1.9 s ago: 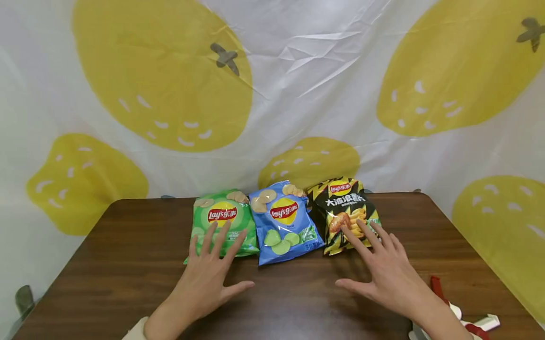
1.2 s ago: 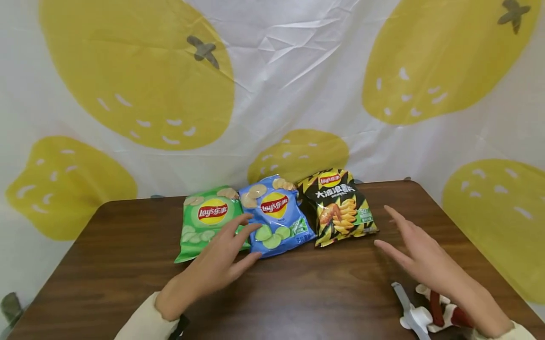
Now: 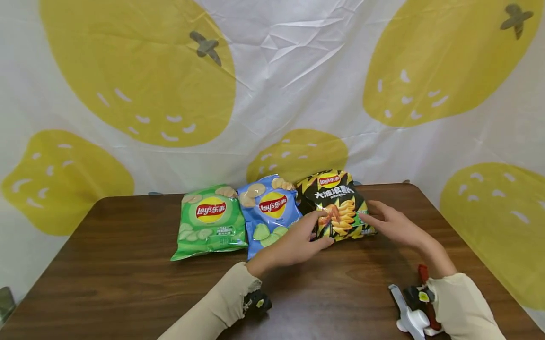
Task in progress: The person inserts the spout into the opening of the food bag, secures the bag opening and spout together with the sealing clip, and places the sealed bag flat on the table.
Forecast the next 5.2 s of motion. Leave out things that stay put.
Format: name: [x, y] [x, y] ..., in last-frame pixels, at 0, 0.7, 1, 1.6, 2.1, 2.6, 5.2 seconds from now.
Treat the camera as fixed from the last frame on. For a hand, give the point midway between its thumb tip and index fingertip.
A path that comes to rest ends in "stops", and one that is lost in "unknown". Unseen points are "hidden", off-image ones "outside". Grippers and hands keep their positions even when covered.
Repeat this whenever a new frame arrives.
black Lay's chip bag: [336, 206] [342, 206] [344, 207] [349, 209] [344, 197] [296, 218] [277, 241]
left hand: [331, 223] [338, 229] [336, 231] [341, 233] [335, 227] [292, 254] [333, 306]
right hand: [362, 206] [361, 215] [362, 216] [369, 222] [366, 216] [330, 238] unknown

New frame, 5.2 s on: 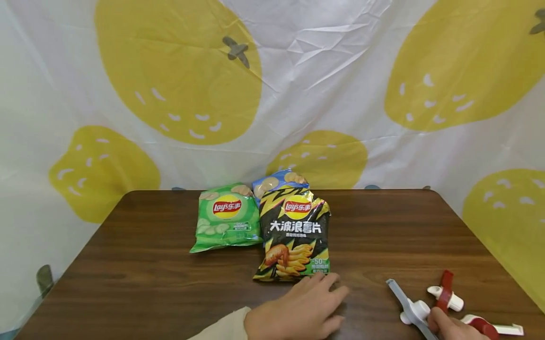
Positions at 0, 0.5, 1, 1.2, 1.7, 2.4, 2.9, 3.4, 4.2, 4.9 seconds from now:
grey sealing clip: hidden [400, 307] [387, 312] [380, 313] [369, 300] [328, 267] [324, 277] [322, 276] [316, 266] [314, 259]
white capped spout: hidden [404, 303] [390, 306] [382, 306] [372, 290] [337, 261] [330, 269] [330, 267] [328, 262] [321, 267]
left hand: [347, 301] [340, 313] [349, 291] [352, 278] [345, 283] [316, 263] [307, 275] [307, 276] [302, 258] [296, 248]

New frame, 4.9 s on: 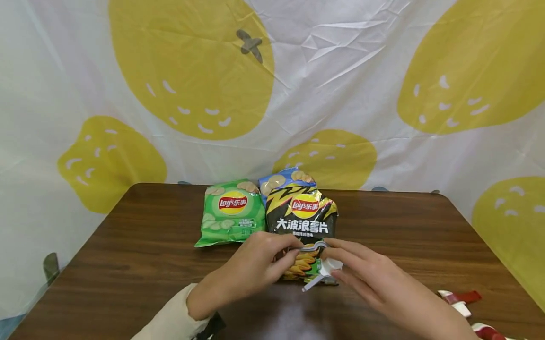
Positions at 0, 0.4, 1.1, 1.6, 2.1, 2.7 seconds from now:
grey sealing clip: [320, 259] [322, 261] [323, 290] [316, 307] [311, 306] [311, 307]
white capped spout: [330, 267] [330, 263] [337, 250] [336, 252] [338, 249] hidden
left hand: [303, 247] [300, 242] [298, 266] [295, 280] [291, 271] unknown
right hand: [326, 260] [328, 250] [336, 242] stops

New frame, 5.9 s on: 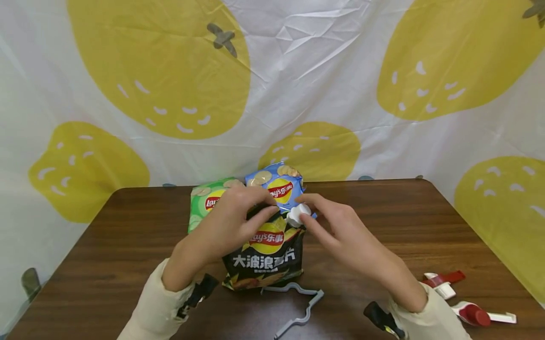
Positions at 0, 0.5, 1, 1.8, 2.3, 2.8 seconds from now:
left hand: [281, 208] [284, 204] [290, 215] [292, 213] [288, 209] unknown

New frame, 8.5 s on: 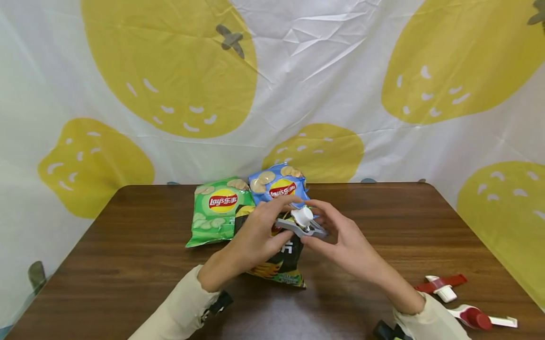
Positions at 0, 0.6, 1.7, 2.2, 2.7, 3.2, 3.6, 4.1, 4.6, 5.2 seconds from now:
black Lay's chip bag: [272, 252] [272, 254] [272, 254] [272, 256] [267, 262] [267, 265] [267, 267] [263, 271] [264, 274] [253, 275]
grey sealing clip: [302, 231] [302, 225] [324, 253] [326, 249] [330, 254] [331, 260] [328, 255] [330, 259] [334, 259] [321, 240]
white capped spout: [302, 217] [304, 219] [303, 218] [303, 220] [304, 225] [308, 224] [310, 227] [305, 231] stops
left hand: [299, 213] [299, 207] [299, 208] [302, 216] [301, 220] [307, 222] [310, 224] [309, 225] [310, 228] [291, 224]
right hand: [303, 217] [303, 217] [304, 225] [312, 228] [315, 227] [310, 222] [314, 224] [307, 230] [311, 232] [312, 236]

